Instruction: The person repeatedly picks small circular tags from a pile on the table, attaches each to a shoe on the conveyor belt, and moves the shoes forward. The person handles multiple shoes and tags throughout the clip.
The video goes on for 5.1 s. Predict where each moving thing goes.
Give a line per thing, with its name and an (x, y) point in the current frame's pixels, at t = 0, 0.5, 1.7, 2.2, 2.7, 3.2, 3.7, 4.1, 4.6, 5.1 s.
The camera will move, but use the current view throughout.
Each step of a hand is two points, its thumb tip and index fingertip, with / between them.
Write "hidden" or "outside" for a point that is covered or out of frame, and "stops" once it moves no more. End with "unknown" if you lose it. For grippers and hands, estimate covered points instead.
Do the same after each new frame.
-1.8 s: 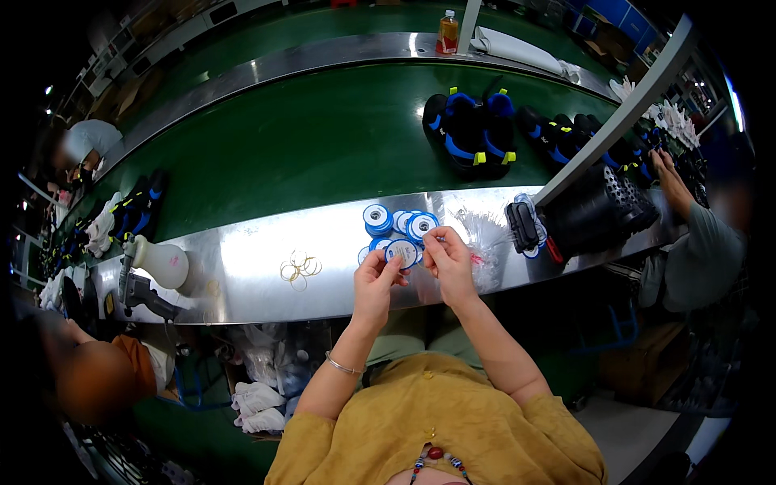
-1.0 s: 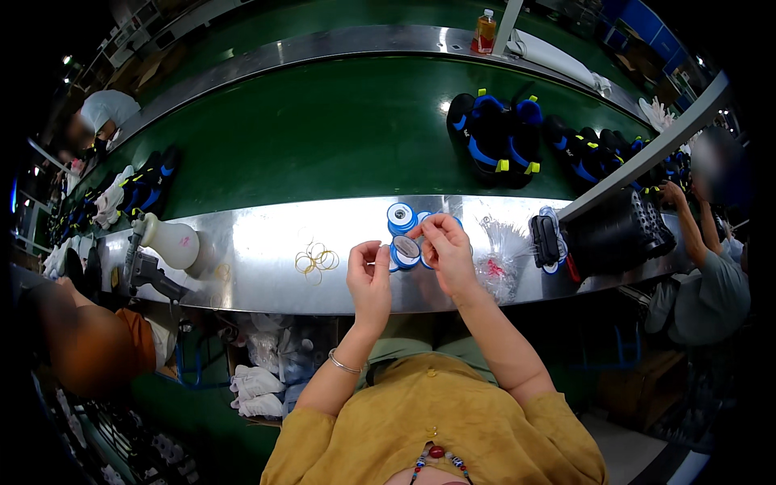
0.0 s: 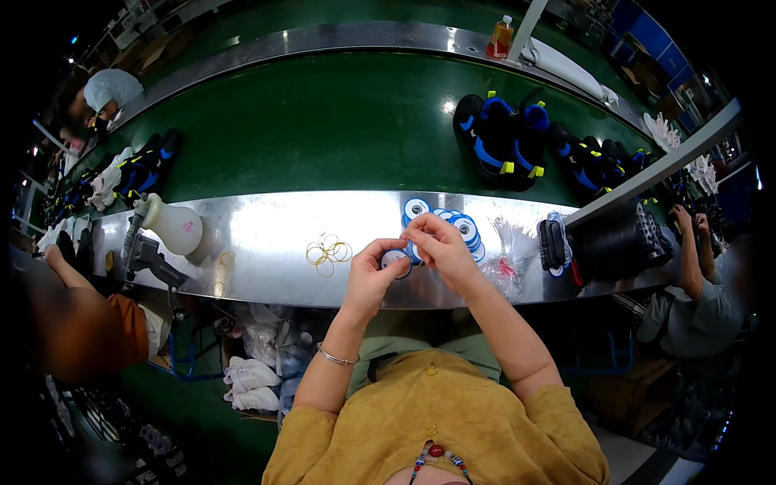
round blue and white tag: (395, 263) (401, 257) (507, 187) hidden hidden hidden (498, 163) (496, 163) (491, 165) (482, 165)
black and blue sneaker: (487, 137) (487, 137) (487, 137) (478, 127) (477, 124) (481, 117) (474, 115) stops
thin clear plastic loop fastener: (404, 240) (407, 235) (499, 180) (493, 174) (482, 169) (488, 154) (477, 154) (470, 153) (465, 157) (460, 155)
left hand: (407, 261)/(405, 243) (404, 260)/(406, 250) (437, 193)/(438, 187) (479, 168)/(477, 167) (475, 166)/(474, 167) (483, 156)/(484, 157) (473, 157)/(473, 159) (463, 155)/(467, 152) (464, 160)/(467, 144) (451, 153)/(448, 139)
right hand: (412, 231)/(410, 234) (420, 222)/(417, 225) (503, 180)/(503, 181) (503, 181)/(505, 182) (488, 177)/(489, 176) (496, 157)/(493, 149) (484, 153)/(480, 150) (477, 152)/(477, 153) (470, 159)/(471, 159) (470, 156)/(469, 158)

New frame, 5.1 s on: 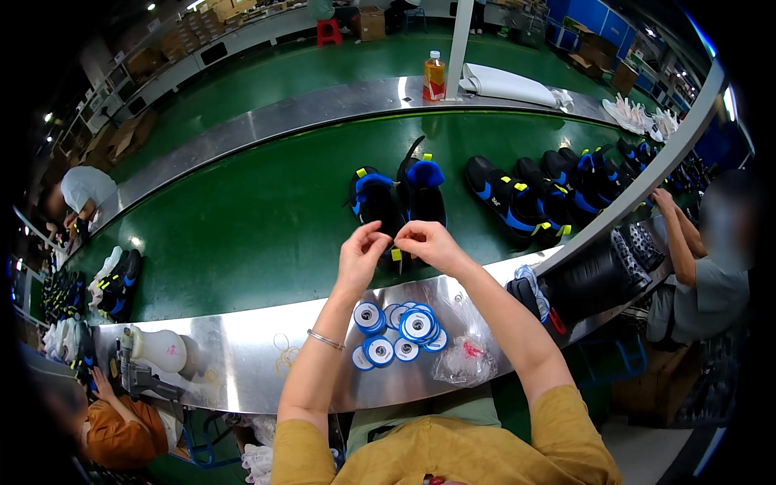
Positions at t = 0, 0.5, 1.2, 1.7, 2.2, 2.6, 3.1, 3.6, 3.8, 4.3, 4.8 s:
round blue and white tag: (400, 264) (398, 282) stops
black and blue sneaker: (377, 207) (382, 231) (356, 233) (353, 234) (367, 218) (362, 217) (347, 220) (338, 221) (338, 223) (299, 226) (299, 226)
black and blue sneaker: (423, 193) (423, 193) (423, 193) (423, 193) (423, 193) (423, 193) (423, 193) (423, 193) (423, 193) (380, 224) (370, 226)
left hand: (383, 240)/(379, 224) (371, 213)/(369, 183) (357, 229)/(352, 205) (354, 234)/(325, 209) (374, 246)/(356, 219) (370, 246)/(356, 215) (370, 252)/(334, 219) (364, 256)/(349, 226) (341, 247)/(329, 225) (366, 215)/(353, 201) (365, 223)/(361, 211)
right hand: (401, 240)/(401, 242) (380, 199)/(388, 196) (372, 202)/(375, 199) (370, 224)/(356, 220) (382, 254)/(374, 231) (396, 214)/(394, 200) (384, 233)/(370, 211) (378, 236)/(362, 215) (382, 231)/(378, 207) (399, 206)/(410, 185) (390, 210)/(388, 200)

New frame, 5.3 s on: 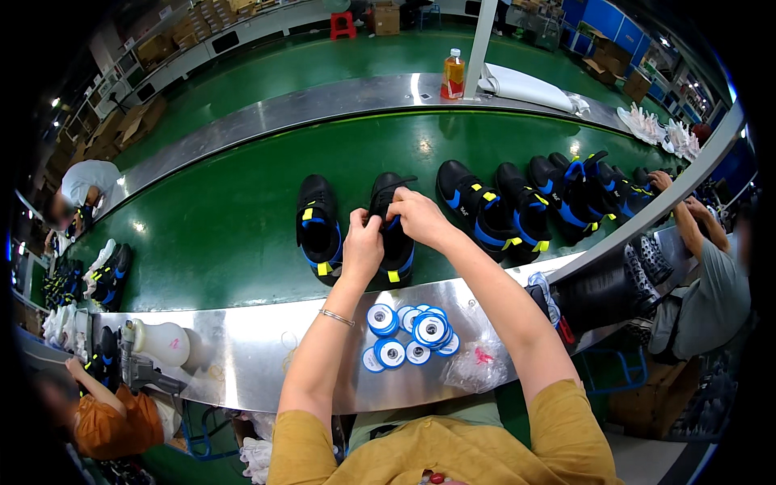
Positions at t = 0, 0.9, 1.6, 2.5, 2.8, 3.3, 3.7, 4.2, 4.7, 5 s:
round blue and white tag: hidden hidden hidden (435, 324) (435, 324) (435, 324) (438, 322) (440, 319) (444, 303) (453, 304)
black and blue sneaker: (393, 230) (385, 230) (360, 228) (358, 236) stops
thin clear plastic loop fastener: hidden hidden hidden hidden hidden (484, 280) (477, 290) (468, 301) (460, 306) (461, 304)
left hand: (375, 231)/(378, 217) (372, 230)/(373, 220) (332, 256)/(333, 243) (364, 258)/(356, 239) (474, 350)/(481, 333) (495, 367)/(494, 342) (460, 339)/(460, 323) (439, 312)/(431, 311) (438, 301)/(430, 304) (443, 302)/(439, 305)
right hand: (404, 215)/(393, 217) (417, 188)/(420, 189) (384, 243)/(377, 239) (498, 291)/(498, 289) (464, 284)/(465, 275) (499, 269)/(494, 268) (481, 288)/(478, 287) (474, 304)/(472, 307) (465, 310)/(466, 312) (467, 305)/(469, 307)

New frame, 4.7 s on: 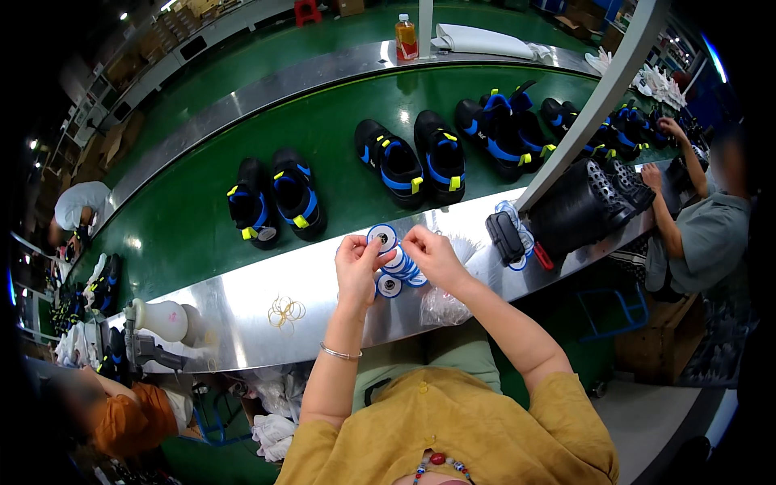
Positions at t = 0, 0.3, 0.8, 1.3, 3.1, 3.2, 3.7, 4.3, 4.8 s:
round blue and white tag: (382, 239) (389, 238) (401, 241) (441, 183) (398, 204) (399, 203) hidden hidden (389, 210)
black and blue sneaker: (390, 161) (390, 161) (390, 161) (388, 155) (378, 161) (377, 162) (376, 171) stops
thin clear plastic loop fastener: (400, 241) (401, 240) (405, 229) (425, 189) (394, 190) (391, 189) (385, 192) (388, 199) hidden
left hand: (377, 238)/(371, 242) (380, 238)/(378, 241) (399, 230)/(396, 225) (409, 192)/(406, 190) (389, 190)/(388, 189) (385, 191)/(385, 189) (384, 199)/(384, 182) (386, 200)/(380, 183) (360, 212)/(360, 208)
right hand: (405, 244)/(408, 247) (405, 239)/(410, 242) (410, 233)/(411, 230) (436, 195)/(439, 195) (399, 187)/(399, 185) (397, 186)/(398, 186) (389, 192)/(392, 192) (391, 200)/(393, 196) (468, 223)/(469, 224)

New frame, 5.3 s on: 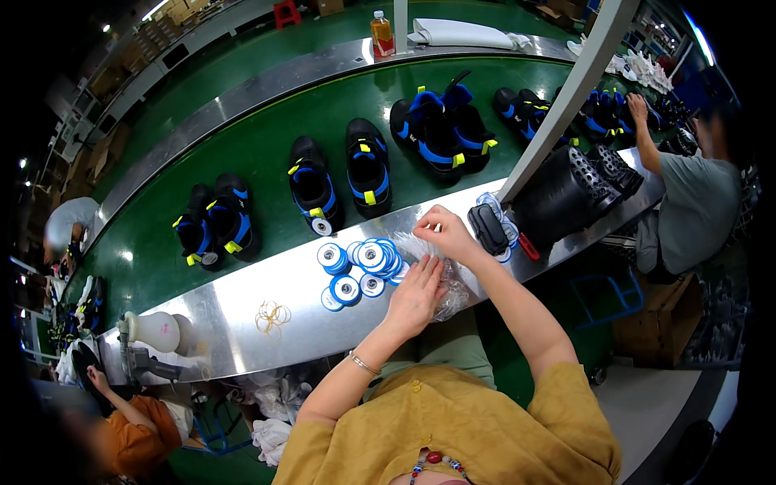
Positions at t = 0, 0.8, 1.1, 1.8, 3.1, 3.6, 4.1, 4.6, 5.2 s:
round blue and white tag: (372, 255) (383, 249) (373, 244) (369, 244) (434, 212) hidden hidden hidden hidden
thin clear plastic loop fastener: (412, 234) (416, 217) (408, 229) (395, 244) (428, 206) (465, 167) (452, 170) (451, 154) (444, 159)
left hand: (438, 288)/(438, 262) (385, 253)/(375, 236) (379, 240)/(371, 242) (367, 237)/(368, 240) (425, 206)/(425, 205) (447, 171)/(445, 167) (437, 165)/(437, 168) (450, 157)/(449, 158) (436, 156)/(437, 158)
right hand: (417, 233)/(419, 232) (419, 211)/(419, 214) (411, 228)/(411, 228) (402, 245)/(406, 246) (432, 215)/(429, 218) (483, 172)/(480, 168) (461, 168)/(461, 168) (456, 150)/(454, 149) (449, 156)/(449, 157)

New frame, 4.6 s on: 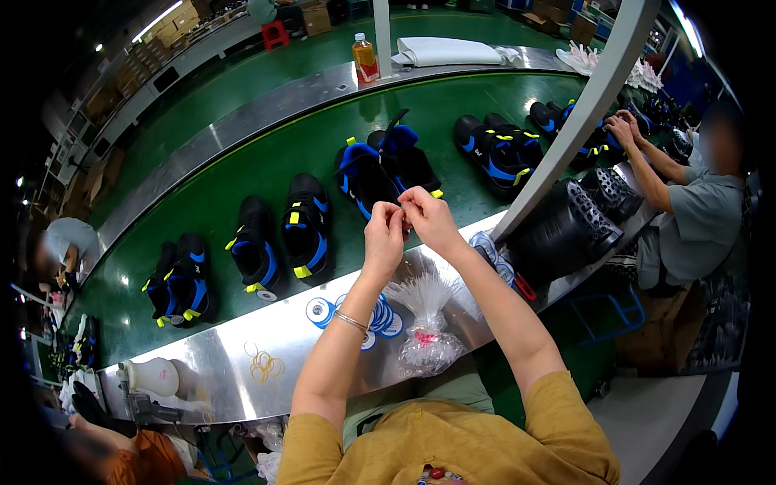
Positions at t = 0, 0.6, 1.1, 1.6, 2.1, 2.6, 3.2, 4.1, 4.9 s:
black and blue sneaker: (367, 182) (364, 183) (361, 184) (361, 184) (361, 184) (361, 198) (351, 217) (336, 222) (350, 206)
thin clear plastic loop fastener: (401, 207) (394, 212) (384, 217) (388, 222) (386, 224) hidden hidden hidden hidden
left hand: (400, 210)/(400, 212) (385, 211)/(386, 212) (383, 223)/(384, 206) (387, 228)/(387, 205) (381, 223)/(377, 203) (351, 208)/(334, 194) (348, 191)/(346, 181) (340, 220)/(310, 210) (355, 226)/(342, 198)
right hand: (405, 203)/(404, 201) (399, 209)/(399, 209) (390, 217)/(392, 218) (391, 223)/(393, 223) (388, 223)/(392, 222) (371, 183)/(379, 180) (357, 190)/(366, 191) (332, 214)/(327, 205) (373, 224)/(361, 204)

